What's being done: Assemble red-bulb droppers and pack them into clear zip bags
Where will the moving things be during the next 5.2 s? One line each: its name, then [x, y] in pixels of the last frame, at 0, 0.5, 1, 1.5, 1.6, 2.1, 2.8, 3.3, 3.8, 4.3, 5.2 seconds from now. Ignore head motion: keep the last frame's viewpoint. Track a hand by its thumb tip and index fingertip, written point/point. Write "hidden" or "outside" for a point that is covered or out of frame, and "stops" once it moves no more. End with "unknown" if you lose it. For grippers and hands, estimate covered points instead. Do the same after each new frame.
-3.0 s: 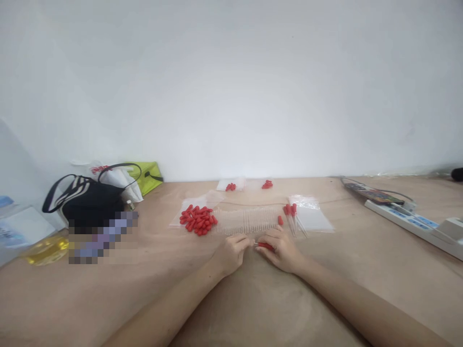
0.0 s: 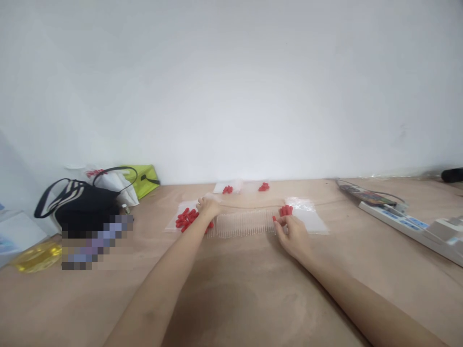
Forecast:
red rubber bulb: [275, 220] [255, 242] [256, 246] [256, 252] [257, 252] [261, 251] [271, 221] [278, 206] [276, 213] stops
clear glass dropper tube: [216, 216] [237, 241] [245, 247] [246, 252] [247, 252] [247, 251] [254, 236] [284, 224] [280, 229] hidden hidden
red rubber bulb: hidden hidden hidden hidden hidden hidden hidden hidden hidden [210, 228] [235, 233]
left hand: [220, 201]/[217, 202] [234, 246]/[241, 246] [239, 250]/[246, 248] [241, 252]/[250, 250] [241, 253]/[250, 251] [241, 252]/[245, 251] [242, 252]/[246, 241] [238, 253]/[241, 251] [237, 252]/[241, 250] [222, 237]/[221, 237] [230, 236]/[232, 235]
right hand: [276, 223]/[279, 228] [258, 246]/[249, 242] [255, 250]/[248, 248] [255, 256]/[252, 258] [254, 256]/[252, 258] [257, 254]/[256, 254] [267, 222]/[265, 218] [277, 206]/[278, 206] [277, 218]/[280, 224] [282, 221]/[280, 224] [282, 234]/[276, 231]

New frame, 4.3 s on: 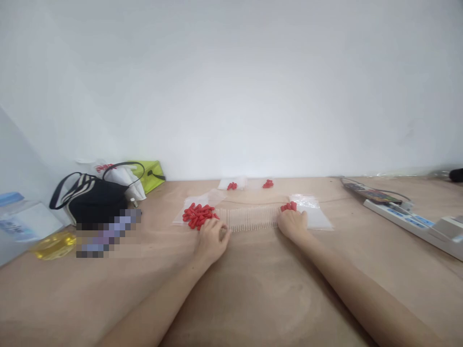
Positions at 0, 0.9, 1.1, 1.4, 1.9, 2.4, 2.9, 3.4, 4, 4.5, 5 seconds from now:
red rubber bulb: [216, 222] [242, 227] [247, 238] [245, 235] [246, 232] [246, 233] [247, 241] [249, 244] [261, 213] [280, 207] [280, 207]
clear glass dropper tube: [278, 220] [275, 221] [273, 224] [271, 226] [263, 229] [259, 236] [259, 242] [259, 246] [272, 223] [283, 222] hidden
left hand: [228, 231]/[226, 231] [236, 230]/[238, 228] [241, 240]/[249, 232] [249, 242]/[251, 236] [245, 236]/[248, 234] [248, 238]/[251, 239] [249, 244]/[252, 246] [252, 248]/[253, 250] [240, 237]/[238, 225] [241, 239]/[240, 241] [219, 218]/[214, 218]
right hand: [286, 217]/[284, 220] [286, 229]/[280, 226] [285, 232]/[275, 228] [279, 230]/[274, 232] [272, 233]/[267, 235] [267, 239]/[265, 243] [267, 242]/[262, 246] [263, 243]/[263, 254] [273, 227]/[271, 228] [283, 214]/[283, 217] [277, 216]/[277, 216]

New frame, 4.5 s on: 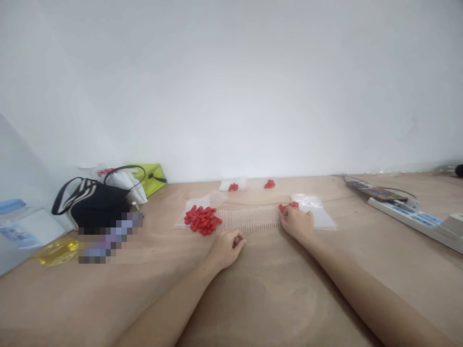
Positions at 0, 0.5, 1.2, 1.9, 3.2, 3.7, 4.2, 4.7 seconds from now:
red rubber bulb: hidden [210, 214] [245, 241] [246, 236] [249, 249] [274, 202] [281, 208] hidden
clear glass dropper tube: hidden [274, 218] [274, 230] [261, 237] [262, 249] [284, 216] [286, 223] hidden
left hand: [243, 241]/[242, 243] [220, 220]/[216, 220] [241, 245]/[242, 242] [247, 238]/[249, 239] [253, 252]/[256, 253] [242, 240]/[243, 228] [240, 240]/[240, 235] [214, 225]/[212, 222]
right hand: [285, 215]/[285, 218] [279, 217]/[280, 217] [284, 234]/[280, 235] [273, 241]/[267, 243] [268, 248]/[264, 254] [283, 218]/[282, 223] [285, 212]/[288, 218] [280, 215]/[280, 216]

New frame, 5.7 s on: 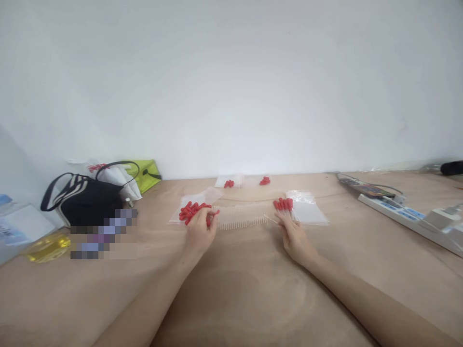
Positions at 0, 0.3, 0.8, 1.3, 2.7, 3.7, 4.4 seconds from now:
red rubber bulb: [216, 213] [243, 238] [245, 234] [243, 235] [273, 203] hidden hidden
clear glass dropper tube: [273, 220] [266, 227] [258, 236] [256, 238] [281, 215] hidden hidden
red rubber bulb: hidden hidden hidden hidden hidden [200, 209] [246, 234]
clear glass dropper tube: hidden hidden hidden hidden hidden [266, 216] [262, 233]
left hand: [216, 218]/[216, 217] [239, 244]/[248, 238] [245, 236]/[247, 238] [246, 239]/[250, 240] [212, 222]/[210, 215] [209, 218]/[211, 214] [243, 237]/[247, 238]
right hand: [283, 230]/[274, 220] [278, 236]/[266, 230] [267, 239]/[259, 240] [264, 241]/[257, 245] [278, 212]/[277, 210] [268, 213]/[268, 214] [274, 241]/[265, 240]

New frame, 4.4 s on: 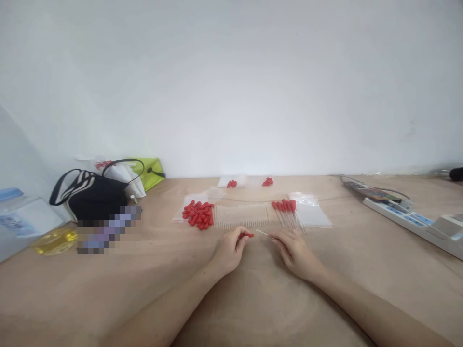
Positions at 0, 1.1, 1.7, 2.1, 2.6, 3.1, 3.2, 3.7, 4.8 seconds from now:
red rubber bulb: [249, 234] [248, 245] [245, 243] [278, 202] hidden hidden hidden hidden hidden
clear glass dropper tube: [265, 233] [262, 245] [258, 244] [284, 216] hidden hidden hidden hidden hidden
red rubber bulb: hidden hidden hidden hidden hidden [199, 214] [201, 214] [242, 234] [245, 228]
clear glass dropper tube: hidden hidden hidden hidden hidden [268, 215] [268, 215] [270, 214] [259, 228]
left hand: [245, 237]/[250, 238] [252, 248]/[254, 250] [251, 248]/[252, 247] [215, 224]/[212, 214] [206, 218]/[203, 217] [202, 216]/[202, 216] [207, 216]/[207, 214] [238, 236]/[246, 235] [244, 232]/[247, 232]
right hand: [277, 242]/[267, 240] [271, 246]/[264, 249] [265, 246]/[262, 250] [284, 211]/[283, 214] [277, 211]/[278, 215] [272, 215]/[272, 216] [273, 215]/[272, 216] [278, 220]/[275, 221] [270, 234]/[263, 234]

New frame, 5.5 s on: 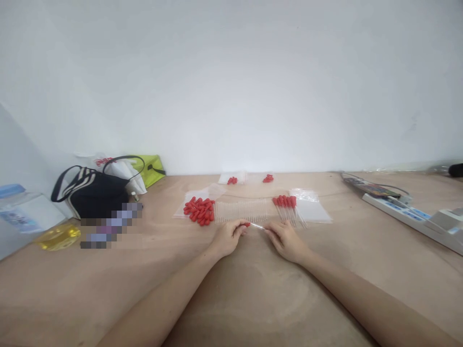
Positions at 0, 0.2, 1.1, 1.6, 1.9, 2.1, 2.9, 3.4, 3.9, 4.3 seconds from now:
red rubber bulb: [245, 224] [244, 225] [245, 236] [247, 231] [282, 195] [284, 198] hidden hidden hidden hidden
clear glass dropper tube: [258, 227] [257, 228] [258, 236] [258, 234] [288, 209] [289, 212] hidden hidden hidden hidden
red rubber bulb: hidden hidden hidden hidden hidden hidden [197, 207] [233, 223] [241, 234] [247, 230]
clear glass dropper tube: hidden hidden hidden hidden hidden hidden [266, 211] [266, 211] [277, 213] [261, 230]
left hand: [244, 227]/[250, 225] [246, 229]/[250, 229] [249, 239]/[252, 240] [248, 233]/[253, 228] [219, 219]/[218, 208] [213, 216]/[210, 210] [200, 212]/[206, 209] [228, 220]/[232, 217] [244, 236]/[246, 236] [247, 233]/[251, 232]
right hand: [268, 232]/[264, 236] [267, 233]/[262, 236] [265, 236]/[261, 241] [263, 235]/[261, 240] [287, 205]/[286, 206] [290, 204]/[291, 206] [269, 210]/[270, 207] [268, 211]/[268, 209] [282, 225]/[275, 221] [271, 234]/[264, 234]

